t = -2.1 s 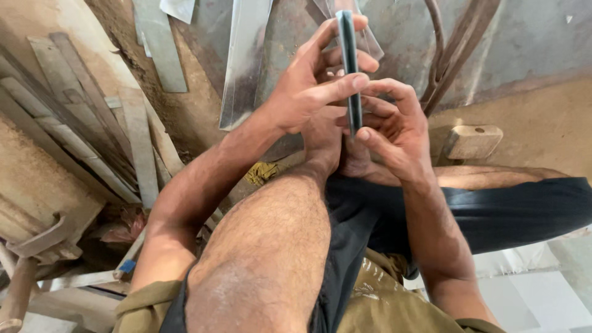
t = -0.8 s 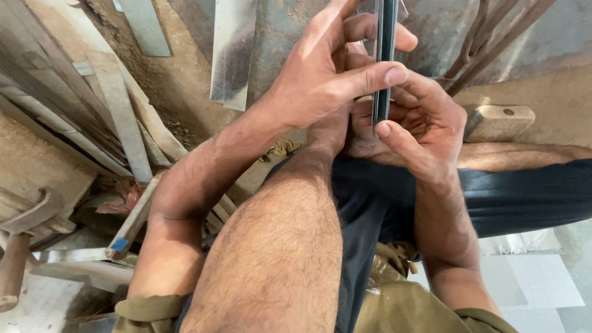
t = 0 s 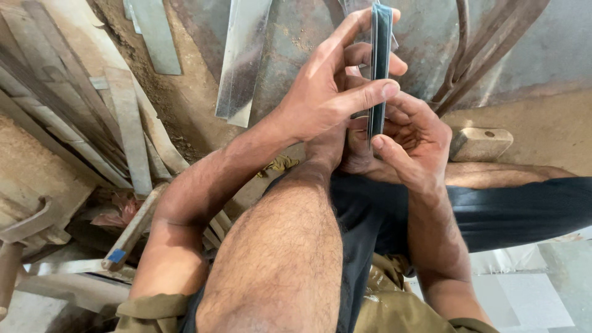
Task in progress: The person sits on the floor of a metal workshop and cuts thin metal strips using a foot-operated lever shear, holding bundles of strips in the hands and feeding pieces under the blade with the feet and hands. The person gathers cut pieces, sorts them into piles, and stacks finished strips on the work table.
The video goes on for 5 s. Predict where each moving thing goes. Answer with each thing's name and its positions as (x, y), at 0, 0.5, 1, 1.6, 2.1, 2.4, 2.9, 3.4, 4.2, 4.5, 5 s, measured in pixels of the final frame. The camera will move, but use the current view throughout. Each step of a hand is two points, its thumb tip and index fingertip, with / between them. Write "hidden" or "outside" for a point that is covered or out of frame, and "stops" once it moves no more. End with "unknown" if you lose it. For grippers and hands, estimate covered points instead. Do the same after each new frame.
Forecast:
stack of shiny metal strips: (379, 71) (382, 63) (314, 21) outside outside outside outside outside (428, 78) (421, 85) (417, 87)
left hand: (389, 91)/(388, 18) (391, 76)/outside (305, 31)/outside outside unknown
right hand: (377, 135)/(387, 89) (379, 121)/(387, 76) (330, 57)/(333, 47) (374, 19)/(379, 12) unknown

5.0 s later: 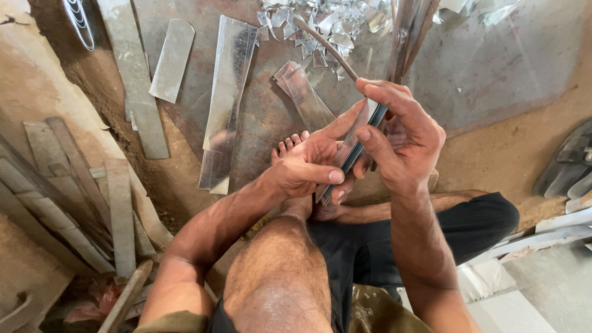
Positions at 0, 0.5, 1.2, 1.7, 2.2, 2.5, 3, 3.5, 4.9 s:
stack of shiny metal strips: (352, 148) (352, 150) (319, 104) (327, 99) (337, 61) (345, 33) outside (369, 20) (370, 22)
long-handled iron lever shear: (404, 51) (404, 51) (404, 51) (404, 51) (404, 51) (404, 51) (404, 51) (400, 74) (405, 65)
left hand: (339, 178)/(364, 104) (335, 178)/(365, 105) (333, 137)/(309, 66) (345, 129)/(316, 55) outside outside (363, 7)/outside (360, 39)/outside (365, 37)/outside
right hand: (359, 129)/(374, 90) (361, 124)/(370, 92) (388, 108)/(399, 108) (353, 115)/(357, 100) outside outside (363, 118)/(426, 83) (354, 211)/(351, 202) (368, 191)/(359, 180)

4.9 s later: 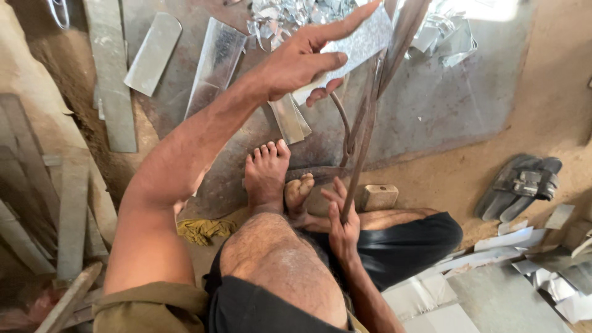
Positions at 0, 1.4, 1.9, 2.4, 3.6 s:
stack of shiny metal strips: (348, 52) hidden hidden hidden (158, 111)
long-handled iron lever shear: (375, 93) (381, 100) (381, 108) (391, 82) (378, 114)
right hand: (333, 202)/(326, 191) (341, 206)/(331, 194) (340, 208)/(337, 189) (338, 174)/(372, 156) (344, 169)/(362, 153)

